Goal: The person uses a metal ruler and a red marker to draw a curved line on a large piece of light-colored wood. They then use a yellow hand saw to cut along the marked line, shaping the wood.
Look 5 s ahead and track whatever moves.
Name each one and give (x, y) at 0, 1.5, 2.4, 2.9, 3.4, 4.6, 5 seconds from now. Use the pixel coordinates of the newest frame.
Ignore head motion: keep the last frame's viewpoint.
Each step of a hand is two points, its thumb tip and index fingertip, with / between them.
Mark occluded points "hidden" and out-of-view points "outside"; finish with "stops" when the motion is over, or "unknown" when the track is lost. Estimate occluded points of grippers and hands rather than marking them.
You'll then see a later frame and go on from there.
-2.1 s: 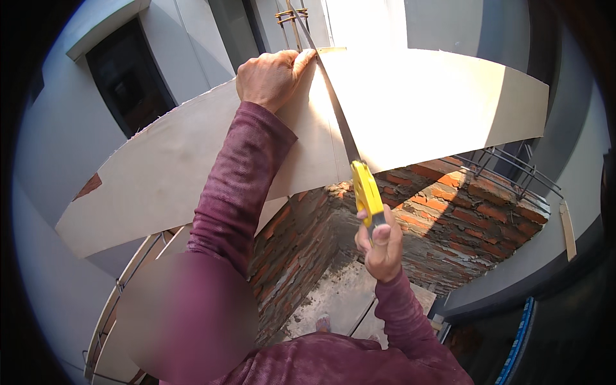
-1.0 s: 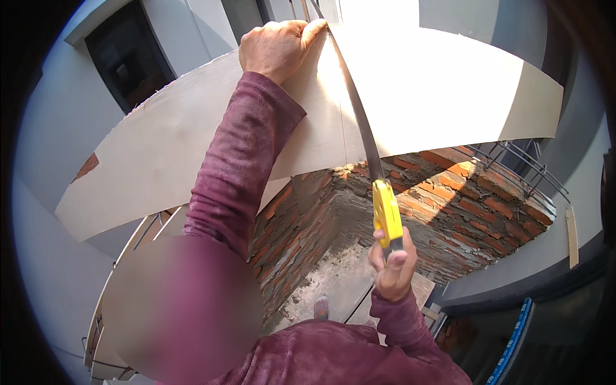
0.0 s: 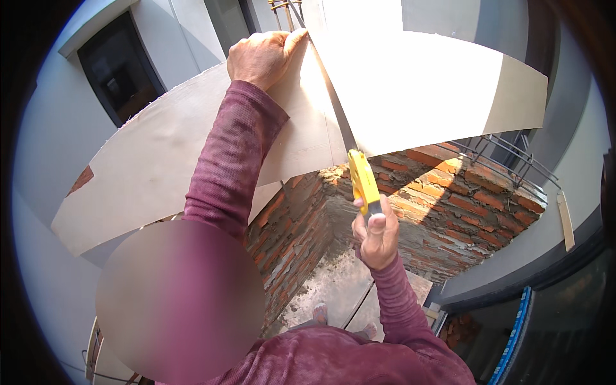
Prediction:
yellow-handled hand saw: (351, 146) (355, 127) (349, 128) (354, 186) (371, 201) (369, 208) (342, 138)
right hand: (379, 219)/(357, 208) (381, 203)/(357, 192) (377, 200)/(356, 191) (382, 258)/(363, 240) (391, 277)/(369, 260) (396, 286)/(375, 267) (371, 193)/(347, 182)

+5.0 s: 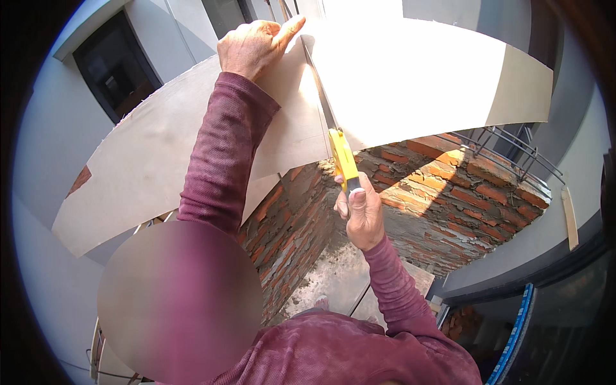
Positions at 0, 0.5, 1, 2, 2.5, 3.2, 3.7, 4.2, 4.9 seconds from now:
yellow-handled hand saw: (335, 130) (369, 209) (376, 205) (342, 134) (361, 202) (345, 128) (332, 128) (359, 202) (342, 128)
right hand: (365, 186)/(342, 176) (392, 289)/(371, 269) (401, 280)/(376, 265) (374, 201)/(354, 196) (391, 275)/(371, 262) (369, 196)/(353, 192) (357, 183)/(346, 180) (390, 273)/(370, 261) (377, 196)/(362, 195)

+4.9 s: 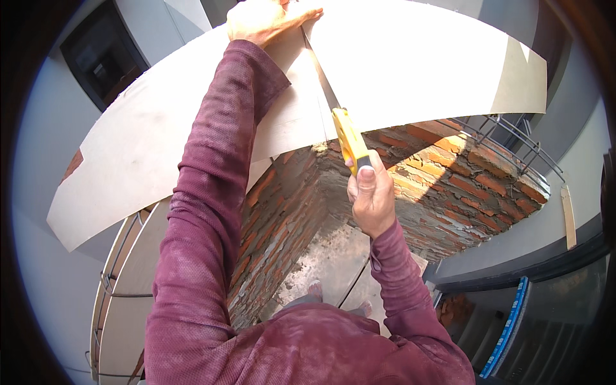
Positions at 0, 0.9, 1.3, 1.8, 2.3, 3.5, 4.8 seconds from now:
yellow-handled hand saw: (339, 111) (337, 130) (343, 113) (340, 124) (340, 144) (342, 137) (336, 126)
left hand: (319, 9)/(287, 6) (304, 14)/(279, 14) (312, 10)/(289, 11) (307, 16)/(289, 19) (307, 21)/(293, 26) (308, 15)/(298, 19) (305, 17)/(296, 21)
right hand: (377, 185)/(359, 182) (363, 202)/(345, 197) (366, 180)/(349, 181) (363, 188)/(347, 187) (372, 214)/(353, 210) (367, 206)/(352, 207) (364, 186)/(352, 192)

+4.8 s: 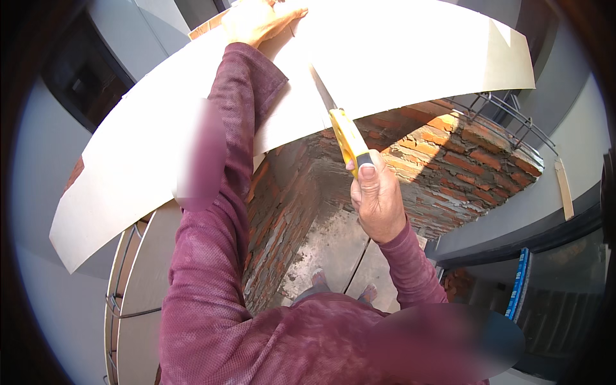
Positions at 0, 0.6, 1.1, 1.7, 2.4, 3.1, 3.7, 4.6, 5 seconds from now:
yellow-handled hand saw: (337, 113) (366, 177) (378, 191) (375, 170) (369, 182) (346, 119) (342, 128) (359, 164) (350, 145)
large light-colored plywood sheet: (281, 67) (272, 75) (278, 78) (278, 77) (277, 80) (280, 78) (272, 79) (277, 73) (278, 72)
left hand: (293, 2)/(284, 6) (285, 4)/(276, 9) (289, 3)/(281, 7) (289, 3)/(281, 8) (282, 8)/(275, 12) (291, 3)/(285, 7) (277, 11)/(271, 15) (283, 11)/(278, 15) (283, 11)/(278, 14)
right hand: (373, 173)/(358, 179) (410, 246)/(381, 241) (425, 267)/(392, 261) (420, 229)/(390, 228) (414, 256)/(384, 250) (385, 162)/(358, 173) (377, 179)/(357, 187) (402, 227)/(377, 228) (384, 200)/(363, 203)

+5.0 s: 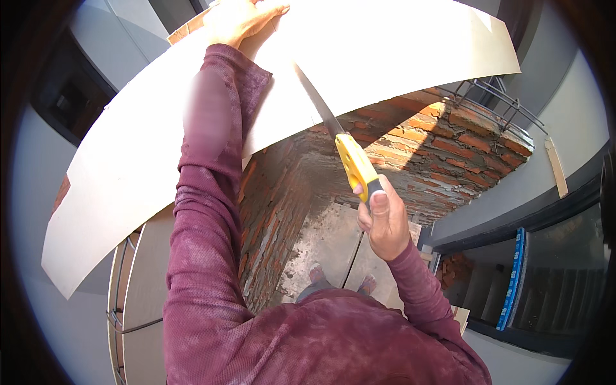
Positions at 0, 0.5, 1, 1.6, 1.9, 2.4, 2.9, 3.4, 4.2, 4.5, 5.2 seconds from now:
yellow-handled hand saw: (341, 136) (337, 114) (345, 143) (342, 146) (376, 206) (341, 140) (378, 227) (384, 228) (343, 153) (375, 206) (353, 179)
large light-colored plywood sheet: (262, 65) (258, 59) (266, 64) (258, 68) (262, 79) (259, 79) (269, 85) (270, 77) (263, 75) (268, 83) (259, 79)
left hand: (264, 3)/(260, 6) outside/(258, 1) (263, 3)/(259, 7) outside (274, 3)/(258, 4) (277, 8)/(247, 8) (288, 13)/(256, 11) (289, 6)/(257, 4) (284, 6)/(257, 4) (283, 4)/(256, 2) (271, 9)/(248, 8)
right hand: (380, 191)/(358, 194) (376, 161)/(350, 169) (381, 202)/(359, 201) (386, 216)/(361, 211) (417, 300)/(390, 284) (389, 194)/(357, 196) (421, 314)/(394, 297) (430, 314)/(397, 298) (387, 206)/(362, 211) (421, 276)/(393, 270) (392, 236)/(371, 234)

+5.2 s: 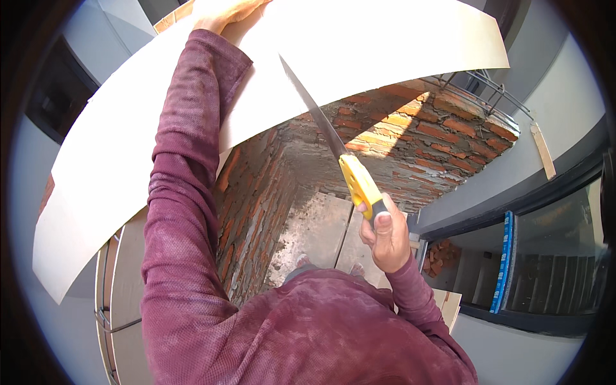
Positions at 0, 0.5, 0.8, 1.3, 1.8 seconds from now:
yellow-handled hand saw: (343, 154) (349, 170) (331, 130) (330, 125) (371, 206)
right hand: (385, 210)/(362, 211) (399, 234)/(371, 232) (373, 186)/(351, 192) (368, 168)/(346, 181) (427, 290)/(393, 281)

